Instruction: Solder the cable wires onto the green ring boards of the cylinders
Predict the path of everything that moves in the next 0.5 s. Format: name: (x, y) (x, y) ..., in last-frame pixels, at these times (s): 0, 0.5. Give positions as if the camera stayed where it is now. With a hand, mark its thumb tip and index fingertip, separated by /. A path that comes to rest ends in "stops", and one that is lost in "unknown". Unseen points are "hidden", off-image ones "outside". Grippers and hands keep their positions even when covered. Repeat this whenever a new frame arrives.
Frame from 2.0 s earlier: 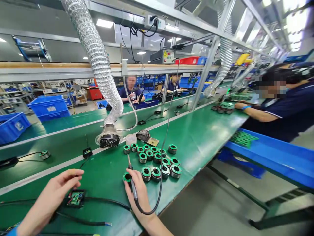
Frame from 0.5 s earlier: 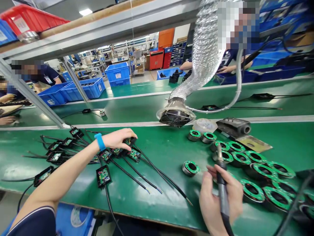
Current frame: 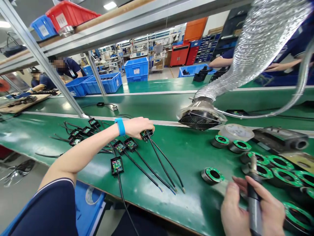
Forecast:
black circuit box with cables: (146, 134) (133, 142)
left hand: (143, 139)/(151, 136) (130, 145)/(138, 142)

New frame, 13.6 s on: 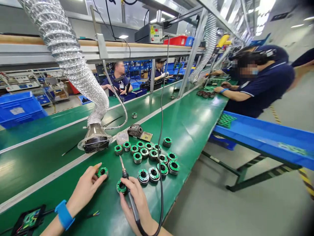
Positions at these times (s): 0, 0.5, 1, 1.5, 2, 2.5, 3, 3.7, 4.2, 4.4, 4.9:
soldering iron: (130, 192) (128, 189) (127, 194) (131, 198) (121, 204) (118, 199) (119, 207) (120, 206) (117, 203) (121, 202) (127, 209)
black circuit box with cables: hidden hidden (84, 136) (60, 179) (52, 209) (53, 210) (52, 212) (55, 216) (53, 212) (53, 208) (60, 207)
cylinder with green ring board: (122, 187) (121, 190) (120, 187) (121, 194) (109, 208) (104, 214) (105, 214) (103, 218) (108, 209) (113, 209) (115, 212)
cylinder with green ring board: (103, 173) (119, 176) stops
left hand: (103, 174)/(102, 167) (79, 180)/(75, 188) (49, 156)/(47, 161) (83, 183)/(80, 184) (103, 202)/(106, 201) (102, 206)/(103, 207) (102, 205)/(102, 209) (98, 205)/(99, 211) (99, 204)/(101, 208) (101, 204)/(103, 209) (111, 208)/(113, 213)
right hand: (126, 192)/(122, 179) (124, 194)/(121, 182) (125, 193)/(119, 179) (123, 198)/(120, 183) (114, 211)/(106, 193) (106, 202)/(105, 190) (106, 206)/(108, 195) (100, 209)/(111, 192) (107, 214)/(105, 194) (107, 215)/(111, 190) (114, 217)/(117, 192)

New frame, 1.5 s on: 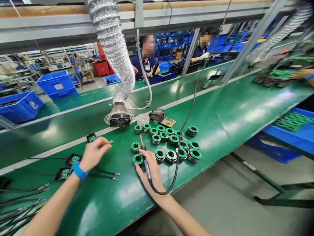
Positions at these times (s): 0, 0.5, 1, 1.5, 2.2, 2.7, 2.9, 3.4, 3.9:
soldering iron: (146, 164) (137, 166) (136, 161) (137, 167) (137, 166) (134, 164) (138, 165) (142, 170) (168, 185)
black circuit box with cables: (92, 138) (88, 156) (88, 156) (87, 158) (89, 161) (88, 158) (89, 156) (93, 155) (94, 155)
cylinder with green ring board: (138, 159) (128, 166) (125, 168) (125, 168) (123, 171) (126, 166) (131, 168) stops
left hand: (109, 144)/(106, 144) (123, 160)/(125, 161) (123, 163)/(123, 164) (123, 162)/(122, 165) (120, 161)/(120, 166) (121, 161)/(121, 165) (122, 161)/(123, 165) (130, 166)/(130, 170) (130, 166)/(130, 171)
right hand: (139, 163)/(139, 151) (131, 169)/(127, 155) (126, 160)/(126, 152) (126, 163)/(128, 156) (121, 164)/(130, 156) (125, 169)/(125, 156) (126, 170)/(131, 154) (131, 173)/(135, 157) (158, 174)/(154, 177)

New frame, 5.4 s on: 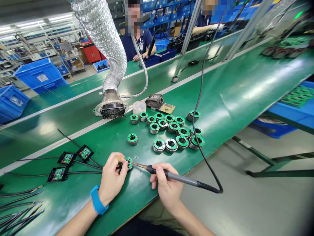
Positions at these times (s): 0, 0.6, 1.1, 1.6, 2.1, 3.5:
soldering iron: (169, 175) (170, 174) (167, 175) (172, 176) (169, 175) (136, 147)
right hand: (158, 165)/(153, 169) (159, 164)/(154, 168) (153, 165)/(149, 167) (161, 165)/(156, 168) (156, 166)/(152, 169) (133, 146)/(126, 138)

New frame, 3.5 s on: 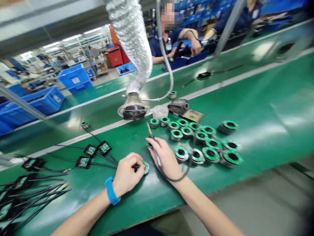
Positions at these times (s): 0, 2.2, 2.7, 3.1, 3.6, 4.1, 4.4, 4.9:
soldering iron: (155, 149) hidden hidden hidden (157, 151) (145, 161) (144, 163) (151, 171)
black circuit box with cables: (91, 151) (91, 151) (91, 151) (91, 151) (91, 151) (91, 151) (89, 154) (96, 159)
black circuit box with cables: (104, 147) hidden (56, 143) stops
cylinder with green ring board: (144, 168) (85, 122) stops
cylinder with green ring board: (151, 142) (151, 142) (151, 142) (151, 142) (152, 146) (136, 161) (136, 161) (134, 166)

